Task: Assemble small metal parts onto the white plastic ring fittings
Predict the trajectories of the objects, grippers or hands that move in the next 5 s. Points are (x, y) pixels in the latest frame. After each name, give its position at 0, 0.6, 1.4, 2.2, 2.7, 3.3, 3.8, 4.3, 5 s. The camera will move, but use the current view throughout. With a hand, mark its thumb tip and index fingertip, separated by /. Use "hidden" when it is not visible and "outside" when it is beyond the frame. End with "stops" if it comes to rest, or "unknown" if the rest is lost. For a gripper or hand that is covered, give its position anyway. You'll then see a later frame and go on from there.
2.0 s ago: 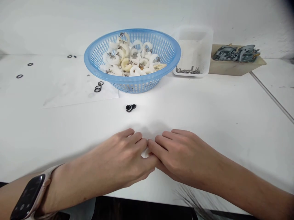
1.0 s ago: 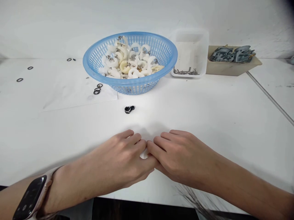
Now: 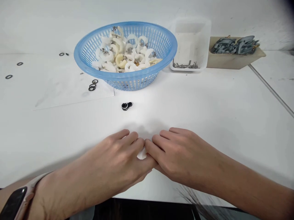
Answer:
white plastic ring fitting with metal clip: (142, 153) (142, 154) (143, 155) (143, 156) (145, 154) (152, 143) (154, 139) (153, 139) (152, 140)
left hand: (135, 160)/(141, 164) (134, 162)/(140, 166) (132, 164)/(147, 165) (133, 163)/(141, 167) (140, 158)/(140, 166) (146, 155)/(151, 151) (146, 149)/(158, 136) (146, 147)/(152, 141) (148, 150)/(146, 151)
right hand: (159, 151)/(155, 155) (158, 152)/(157, 157) (163, 153)/(153, 151) (160, 152)/(155, 153) (160, 152)/(156, 155) (162, 143)/(163, 146) (158, 134)/(159, 138) (157, 130)/(160, 145) (154, 137)/(152, 145)

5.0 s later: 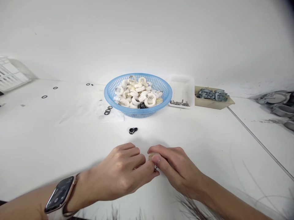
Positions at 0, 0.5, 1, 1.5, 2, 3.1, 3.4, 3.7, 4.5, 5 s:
white plastic ring fitting with metal clip: (153, 160) (151, 155) (160, 147) (154, 155) (154, 156) (152, 159) (152, 160) stops
left hand: (149, 169)/(147, 169) (145, 164)/(152, 162) (152, 155)/(158, 153) (154, 166)/(156, 159) (153, 168)/(153, 164) (151, 170)/(149, 170) (152, 173)/(148, 172) (152, 172)/(151, 169) stops
right hand: (154, 157)/(152, 165) (158, 155)/(148, 152) (163, 143)/(156, 150) (157, 152)/(158, 157) (157, 153)/(158, 159) (158, 157)/(155, 160) (158, 159)/(155, 162) (159, 160)/(152, 162) stops

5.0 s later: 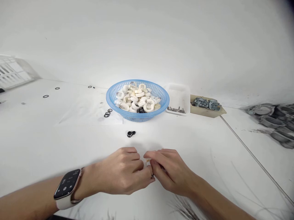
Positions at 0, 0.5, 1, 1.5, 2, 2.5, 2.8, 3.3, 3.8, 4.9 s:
left hand: (146, 175)/(146, 172) (146, 174)/(146, 172) (146, 174)/(144, 173) (147, 177)/(144, 174) (146, 178)/(144, 175) (147, 178)/(143, 175) (147, 178)/(142, 176) (147, 177)/(141, 176) (146, 177)/(139, 178) (146, 177)/(138, 178)
right hand: (155, 162)/(147, 162) (155, 163)/(147, 162) (155, 162)/(146, 162) (155, 163)/(146, 163) (155, 164)/(147, 165) (155, 164)/(146, 165) (155, 165)/(145, 164) (154, 165)/(146, 167) (153, 165)/(151, 172) (152, 166)/(151, 172)

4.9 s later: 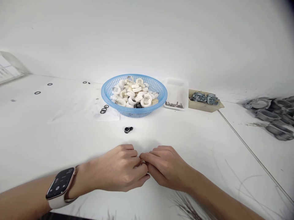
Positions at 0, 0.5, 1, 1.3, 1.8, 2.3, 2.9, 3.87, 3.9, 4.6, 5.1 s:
white plastic ring fitting with metal clip: (143, 163) (143, 163) (143, 163) (142, 164) (141, 165) (140, 166) stops

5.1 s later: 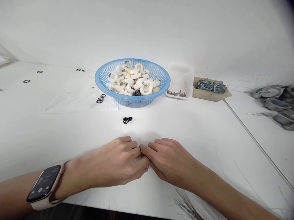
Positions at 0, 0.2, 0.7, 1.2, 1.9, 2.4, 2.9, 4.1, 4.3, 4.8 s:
white plastic ring fitting with metal clip: (138, 158) (138, 158) (139, 158) (139, 158) (139, 158) (143, 155) (145, 150) (139, 158) stops
left hand: (142, 164)/(135, 166) (143, 164)/(135, 165) (139, 163)/(134, 167) (138, 162)/(135, 166) (140, 162)/(134, 166) (141, 162)/(135, 165) (144, 158)/(138, 160) (143, 166)/(137, 166) stops
right hand: (153, 156)/(151, 161) (152, 156)/(152, 161) (155, 155)/(151, 161) (154, 156)/(150, 160) (154, 156)/(150, 160) (154, 153)/(152, 158) (154, 147)/(153, 153) (153, 155)/(153, 161) stops

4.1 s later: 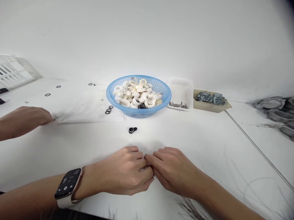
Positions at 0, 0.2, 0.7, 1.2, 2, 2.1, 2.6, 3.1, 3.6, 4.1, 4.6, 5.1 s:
left hand: (148, 175)/(142, 175) (148, 175)/(140, 176) (148, 174)/(140, 177) (148, 175)/(140, 178) (148, 175)/(141, 177) (148, 175)/(141, 177) (147, 175)/(139, 178) (146, 174)/(140, 178) (146, 174)/(140, 178) (147, 175)/(140, 177) (141, 171)/(140, 178) (139, 172)/(141, 177)
right hand: (157, 164)/(157, 170) (158, 165)/(157, 172) (157, 165)/(156, 171) (158, 165)/(156, 172) (161, 166)/(156, 172) (161, 165)/(157, 173) (162, 166)/(158, 174) stops

